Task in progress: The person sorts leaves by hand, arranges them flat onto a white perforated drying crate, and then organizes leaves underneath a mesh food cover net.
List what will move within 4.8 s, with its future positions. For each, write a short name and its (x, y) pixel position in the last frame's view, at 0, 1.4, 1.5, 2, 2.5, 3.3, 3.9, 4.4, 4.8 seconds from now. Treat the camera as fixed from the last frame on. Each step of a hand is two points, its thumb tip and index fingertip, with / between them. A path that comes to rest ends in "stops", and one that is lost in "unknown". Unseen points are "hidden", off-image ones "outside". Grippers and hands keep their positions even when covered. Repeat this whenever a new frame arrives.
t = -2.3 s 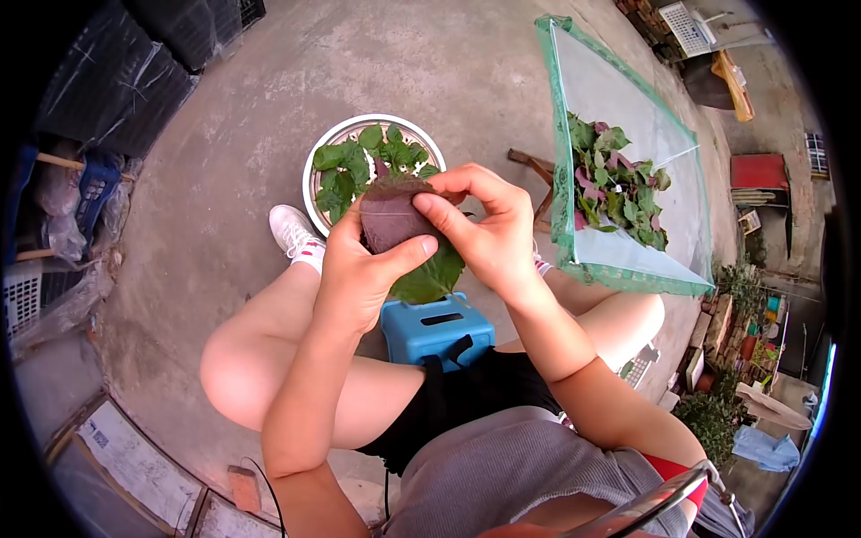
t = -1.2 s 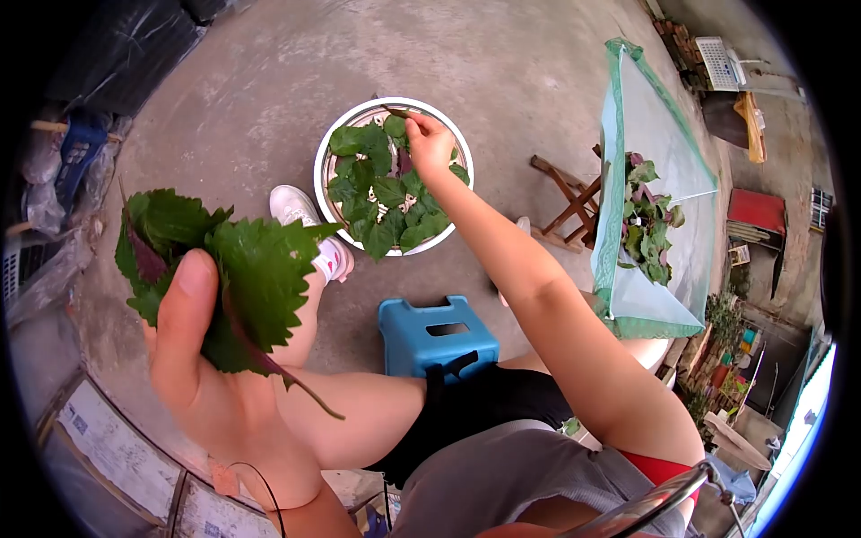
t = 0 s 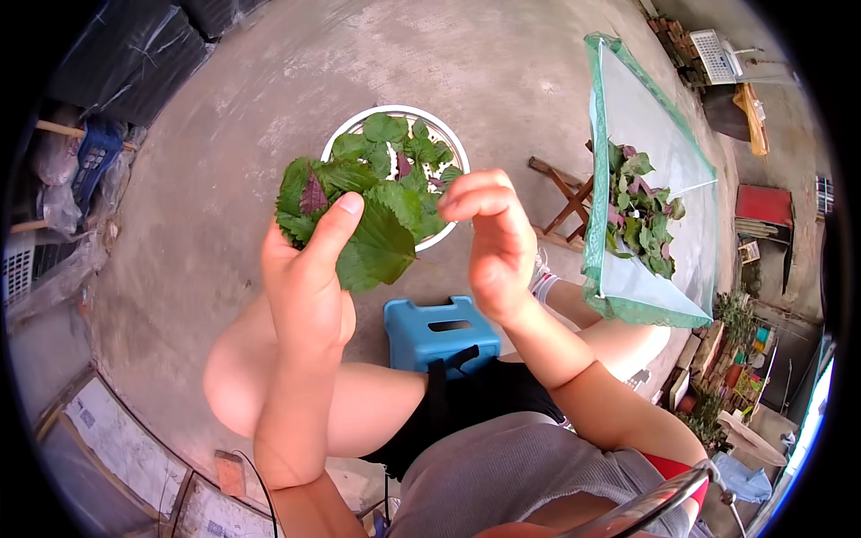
bunch of green and purple leaves: (339, 218) (323, 201) (323, 199) (363, 208) (408, 229) (483, 262) (478, 260) (460, 247) (428, 228)
large green leaf with long stem: (374, 249) (448, 180) (447, 181) hidden hidden hidden hidden hidden hidden
light green serrated leaf: hidden (363, 199) (361, 200) (401, 217) (453, 254) (515, 293) (508, 299) (509, 274) (513, 250)
left hand: (349, 200)/(342, 178) (334, 190)/(330, 177) (334, 190)/(329, 176) (388, 214)/(364, 184) (441, 245)/(416, 197) (516, 282)/(501, 220) (514, 280)/(496, 214) (498, 260)/(482, 225) (467, 243)/(450, 212)
right hand: (460, 272)/(452, 217) (463, 182)/(466, 179) (459, 184)/(462, 181) (448, 168)/(429, 163) (491, 242)/(482, 227) (535, 266)/(527, 269) (538, 272)/(527, 277) (539, 271)/(529, 256) (542, 245)/(538, 230)

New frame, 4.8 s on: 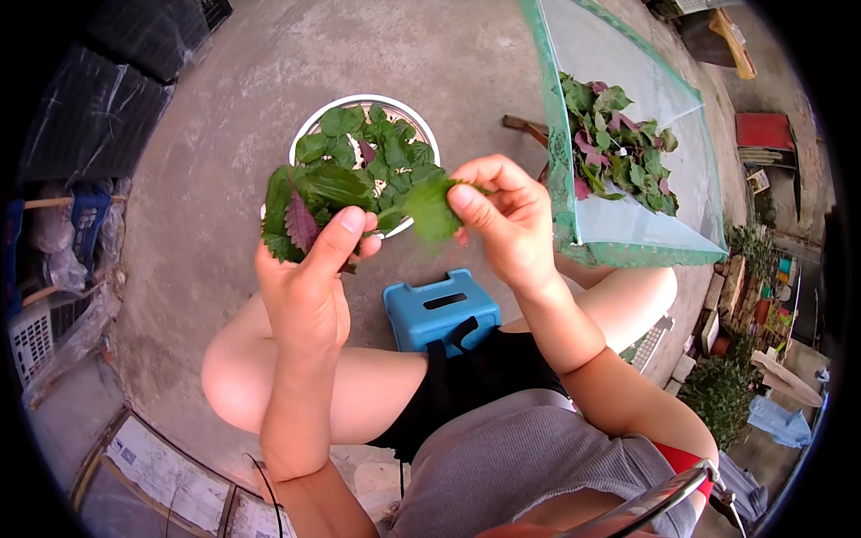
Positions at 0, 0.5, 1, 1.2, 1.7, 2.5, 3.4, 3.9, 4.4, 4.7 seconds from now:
bunch of green and purple leaves: (312, 208) (246, 211) (242, 195) (248, 192) (270, 189) (346, 225) (327, 222) (217, 231) (220, 211) (230, 215)
light green serrated leaf: (432, 208) (428, 156) (422, 125) (420, 125) (424, 138) hidden hidden hidden hidden hidden
wrinkled green leaf: hidden hidden hidden hidden hidden (376, 196) (391, 186) (411, 142) (386, 119) (387, 113)
pointed green leaf: hidden hidden hidden hidden hidden hidden hidden (236, 177) (254, 174) (259, 176)
left hand: (352, 213)/(336, 187) (270, 201)/(267, 189) (272, 201)/(269, 179) (274, 194)/(269, 179) (294, 183)/(294, 176) (347, 207)/(374, 181) (335, 198)/(354, 190) (199, 213)/(215, 192) (202, 193)/(232, 174) (213, 197)/(241, 182)
right hand: (456, 196)/(452, 181) (444, 158)/(440, 154) (430, 124)/(428, 121) (430, 126)/(428, 124) (432, 150)/(444, 140) (395, 191)/(387, 167) (423, 169)/(421, 154) (429, 132)/(428, 133) (398, 110)/(402, 105) (405, 129)/(414, 120)

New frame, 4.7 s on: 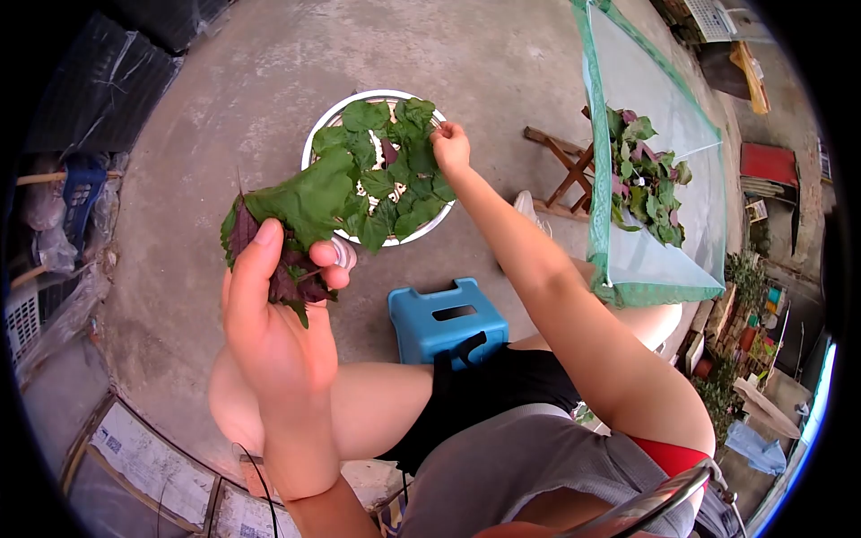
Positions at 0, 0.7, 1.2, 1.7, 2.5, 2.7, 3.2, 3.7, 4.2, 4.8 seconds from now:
bunch of green and purple leaves: (280, 250) (447, 279) (466, 287) (446, 275) (477, 294) (467, 286) (453, 296) (463, 320) (406, 291) (434, 277)
pointed green leaf: (309, 195) (483, 250) (394, 159) (363, 156) hidden hidden hidden hidden hidden hidden
dark green and purple serrated leaf: hidden hidden hidden hidden (494, 274) (506, 268) (456, 188) (335, 180) (327, 180) (327, 180)
left hand: (258, 225)/(293, 206) (469, 280)/(477, 263) (486, 294)/(500, 284) (461, 277)/(479, 269) (445, 252)/(503, 258) (495, 284)/(498, 260) (433, 262)/(466, 264) (440, 289)/(484, 296) (378, 261)/(416, 248) (420, 281)/(430, 218)
right hand: (433, 134)/(443, 125) (504, 236)/(491, 231) (398, 165)/(390, 161) (403, 199)/(399, 193) (534, 243)/(490, 240) (551, 250)/(478, 212) (463, 191)/(459, 190) (346, 177)/(344, 166) (355, 204)/(352, 195) (448, 289)/(466, 266)

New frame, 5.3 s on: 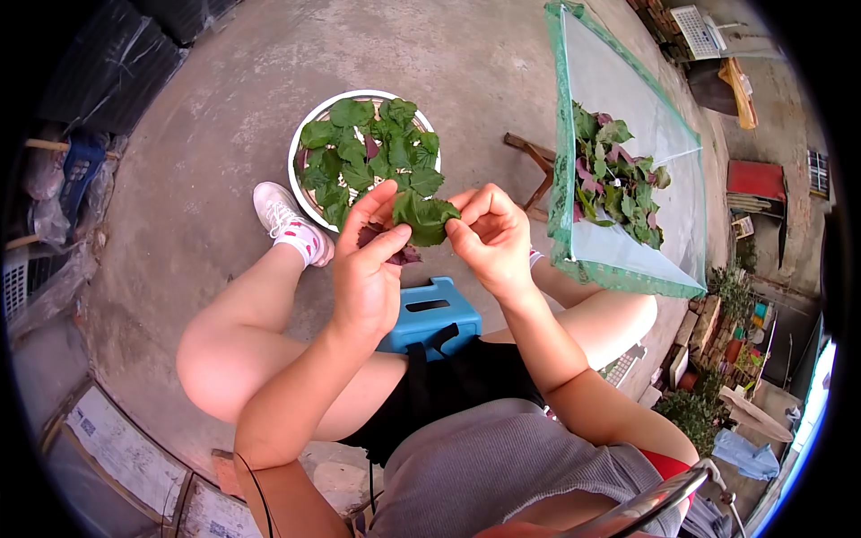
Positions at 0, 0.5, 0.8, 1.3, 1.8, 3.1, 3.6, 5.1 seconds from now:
bunch of green and purple leaves: (390, 247) (369, 248) (376, 256) (397, 265) (383, 252) (391, 265) (366, 250) hidden
round green leaf: (425, 218) (413, 212) (405, 213) (371, 187) (340, 218) hidden hidden hidden
small crumpled green leaf: hidden hidden hidden hidden hidden (423, 225) (407, 217) (392, 189)
left hand: (399, 225)/(395, 185) (386, 218)/(374, 194) (396, 218)/(388, 195) (409, 234)/(413, 226) (400, 227)/(402, 220) (402, 222)/(404, 208) (388, 212)/(387, 201) (449, 262)/(461, 260)
right hand: (448, 228)/(464, 227) (437, 223)/(453, 221) (434, 210)/(449, 211) (382, 183)/(390, 185) (329, 207)/(330, 204) (444, 211)/(439, 201) (431, 223)/(424, 194) (396, 187)/(399, 171)

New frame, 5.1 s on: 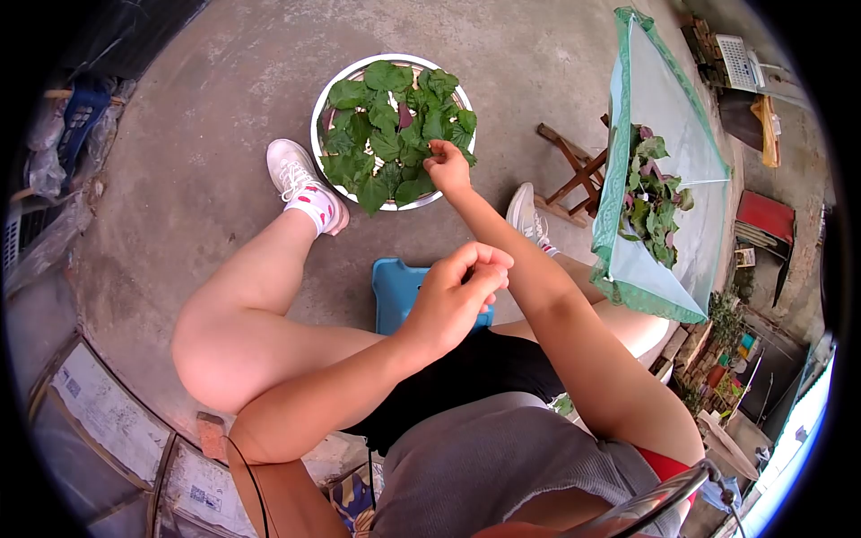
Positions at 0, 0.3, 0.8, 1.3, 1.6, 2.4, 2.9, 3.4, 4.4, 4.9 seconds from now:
green leaf with purple back: hidden (443, 248) (455, 239) (491, 223) (505, 241) (473, 209) (498, 234) (635, 272) (619, 209) (619, 209)
left hand: (501, 268)/(511, 267) (419, 198)/(462, 189) (427, 198)/(472, 172) (444, 205)/(477, 211) (496, 245)/(510, 236) (465, 216)/(465, 205) (475, 216)/(481, 203) (661, 267)/(654, 249) (628, 187)/(634, 173) (639, 173)/(642, 175)
right hand: (428, 163)/(432, 146) (450, 170)/(445, 162) (475, 238)/(488, 225) (533, 225)/(541, 215) (538, 253)/(540, 238) (513, 223)/(522, 203) (559, 278)/(566, 268) (552, 375)/(555, 359) (572, 359)/(568, 334) (571, 350)/(570, 322)

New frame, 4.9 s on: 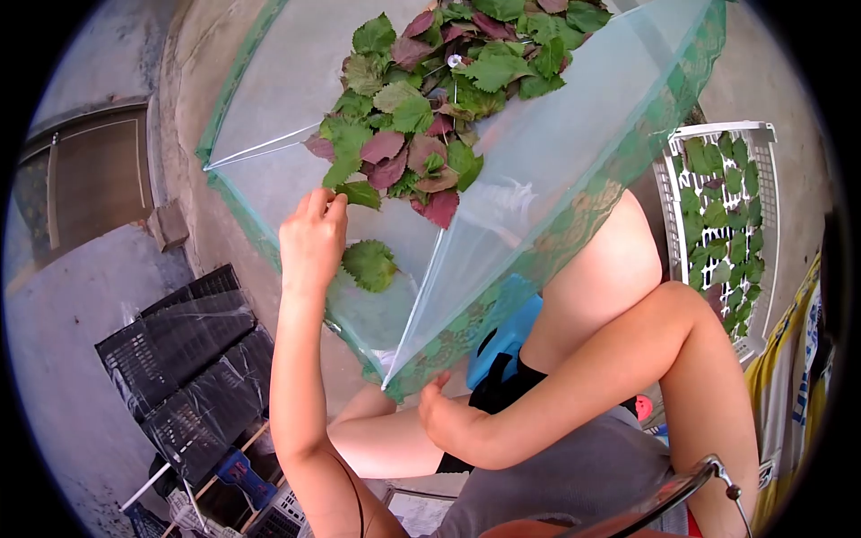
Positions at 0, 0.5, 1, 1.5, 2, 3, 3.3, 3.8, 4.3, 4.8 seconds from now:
mesh food cover with green trim: (451, 108) (451, 108) (451, 108) (451, 108) (451, 108) (458, 48) (436, 69) (451, 81) (447, 49) (450, 54)
broad serrated green leaf: (358, 195) (368, 263) (357, 375) (412, 492) (723, 401) (684, 208) (701, 231) hidden hidden hidden
left hand: (335, 215)/(340, 201) (341, 288)/(340, 298) (345, 408)/(333, 416) (401, 521)/(401, 537) outside (493, 368)/(496, 339) (470, 341)/(472, 299) (447, 334)/(463, 321) (358, 311)/(378, 303) (355, 296)/(359, 287)
right hand: (460, 417)/(441, 397) (464, 409)/(450, 389) (453, 425)/(440, 405) (483, 537)/(460, 507) (716, 420)/(719, 405) (696, 196)/(694, 193) (718, 225)/(722, 210) (626, 355)/(636, 324) (573, 186)/(561, 165) (516, 254)/(508, 245)

